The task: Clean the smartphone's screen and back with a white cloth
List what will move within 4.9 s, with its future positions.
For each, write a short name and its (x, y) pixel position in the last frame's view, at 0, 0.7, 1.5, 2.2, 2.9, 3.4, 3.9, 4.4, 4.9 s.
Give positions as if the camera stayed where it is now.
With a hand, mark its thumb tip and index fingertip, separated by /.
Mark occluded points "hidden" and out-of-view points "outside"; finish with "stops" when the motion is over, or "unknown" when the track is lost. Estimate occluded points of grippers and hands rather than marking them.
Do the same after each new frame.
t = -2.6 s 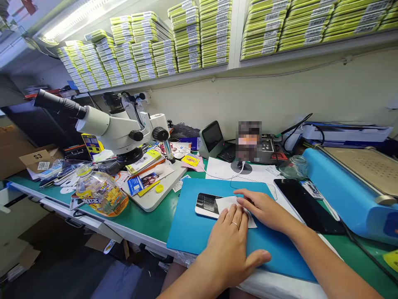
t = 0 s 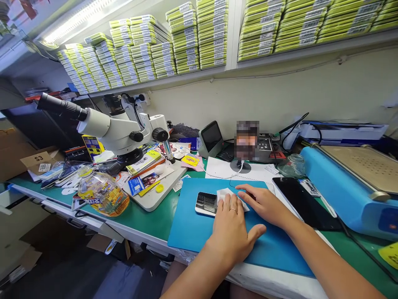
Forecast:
white cleaning cloth: (229, 197) (232, 207) (200, 199) (227, 196) (208, 207) (202, 195) (231, 200) (205, 206) (183, 188)
left hand: (268, 224)/(240, 197) (264, 241)/(244, 209) (209, 217)/(206, 199) (253, 224)/(241, 198) (217, 237)/(219, 209) (210, 216)/(209, 196) (259, 235)/(244, 203) (199, 207)/(204, 208) (181, 181)/(183, 174)
right hand: (239, 191)/(232, 189) (238, 192)/(234, 191) (232, 210)/(230, 193) (240, 200)/(230, 187) (238, 197)/(230, 189) (240, 193)/(230, 189) (242, 192)/(231, 190) (233, 198)/(230, 192) (254, 193)/(253, 171)

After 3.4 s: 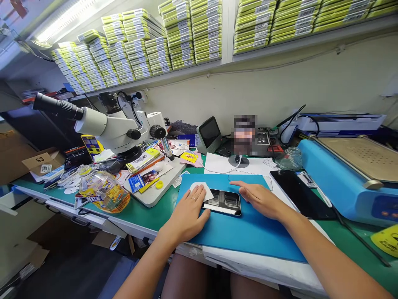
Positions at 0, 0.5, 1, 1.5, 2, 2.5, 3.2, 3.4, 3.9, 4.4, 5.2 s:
white cleaning cloth: (200, 189) (228, 193) (203, 200) (181, 184) (171, 184) stops
clear glass screen protector: hidden hidden hidden hidden hidden (232, 247) (206, 200) (206, 201) (207, 200) stops
left hand: (208, 210)/(208, 190) (256, 225)/(242, 196) (197, 201)/(203, 202) (180, 177)/(181, 170) (190, 218)/(193, 208) (234, 270)/(223, 221) (202, 208)/(206, 188) stops
right hand: (237, 186)/(228, 183) (239, 185)/(229, 184) (230, 192)/(228, 186) (251, 186)/(251, 165) (256, 196)/(255, 169) (245, 262)/(251, 196) (231, 213)/(231, 189) stops

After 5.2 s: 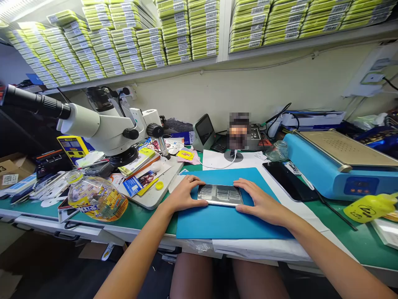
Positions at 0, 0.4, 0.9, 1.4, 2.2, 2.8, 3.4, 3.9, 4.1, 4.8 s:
white cleaning cloth: (176, 182) (176, 182) (187, 181) (195, 184) (212, 188) (218, 188) (202, 188) (208, 189) (223, 188) (221, 187)
clear glass screen protector: (220, 194) (220, 197) (242, 199) stops
left hand: (208, 204)/(207, 185) (205, 197)/(205, 179) (186, 186)/(188, 188) (195, 188)/(197, 191) (226, 203)/(231, 201) (233, 204)/(233, 199) (210, 202)/(212, 197) (222, 206)/(224, 200) (237, 208)/(237, 201) (234, 207)/(234, 199)
right hand: (234, 206)/(231, 185) (236, 201)/(233, 180) (236, 182)/(231, 179) (235, 181)/(230, 180) (235, 181)/(231, 180) (236, 181)/(231, 180) (236, 180)/(230, 179) (235, 181)/(230, 180) (235, 181)/(230, 180) (241, 209)/(229, 185)

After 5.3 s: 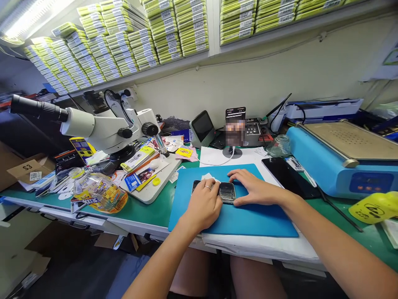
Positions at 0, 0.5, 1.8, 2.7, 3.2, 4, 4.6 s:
white cleaning cloth: (208, 179) (194, 184) (206, 187) (194, 188) (194, 182) (203, 181) (210, 182)
left hand: (219, 194)/(222, 185) (202, 200)/(206, 188) (224, 212)/(218, 190) (210, 206)/(205, 188) (211, 197)/(203, 180) (225, 199)/(215, 180) (236, 206)/(223, 182)

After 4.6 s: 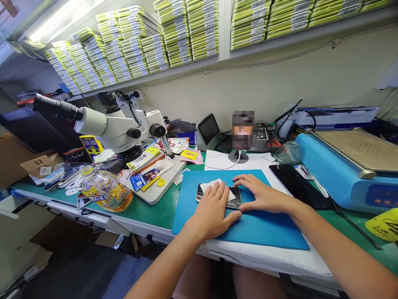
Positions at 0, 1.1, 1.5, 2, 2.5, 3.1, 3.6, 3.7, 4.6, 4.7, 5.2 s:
white cleaning cloth: (215, 186) (225, 197) (229, 189) (202, 188) (199, 188) (223, 186) (218, 194) (205, 187) (226, 192) (222, 194) (220, 191)
left hand: (242, 212)/(229, 186) (254, 235)/(240, 199) (258, 218)/(243, 190) (219, 209)/(213, 188) (219, 208)/(209, 187) (256, 214)/(238, 186) (241, 221)/(230, 193) (227, 209)/(219, 187) (260, 222)/(244, 195) (255, 227)/(241, 198) (253, 219)/(236, 191)
right hand: (238, 209)/(232, 190) (239, 210)/(231, 188) (239, 209)/(229, 185) (239, 210)/(230, 186) (240, 210)/(231, 188) (239, 208)/(230, 186) (240, 210)/(230, 185) (239, 210)/(230, 185) (237, 209)/(227, 182) stops

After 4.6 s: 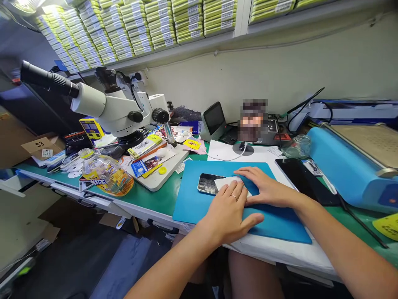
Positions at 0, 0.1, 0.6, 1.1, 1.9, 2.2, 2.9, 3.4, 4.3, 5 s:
white cleaning cloth: (230, 184) (226, 186) (224, 182) (230, 179) (225, 190) (206, 176) (203, 176) (203, 176) (195, 188) (193, 185)
left hand: (265, 215)/(248, 188) (259, 220)/(245, 191) (258, 212)/(240, 184) (264, 208)/(246, 181) (256, 225)/(239, 192) (229, 197)/(216, 176) (225, 199)/(212, 177) (226, 195)/(213, 175) (218, 211)/(207, 186) (213, 205)/(204, 183)
right hand: (240, 201)/(231, 174) (240, 201)/(230, 174) (241, 198)/(231, 172) (252, 175)/(233, 171) (251, 175)/(232, 171) (251, 175)/(232, 170) (249, 178)/(231, 173) (245, 180)/(231, 173) stops

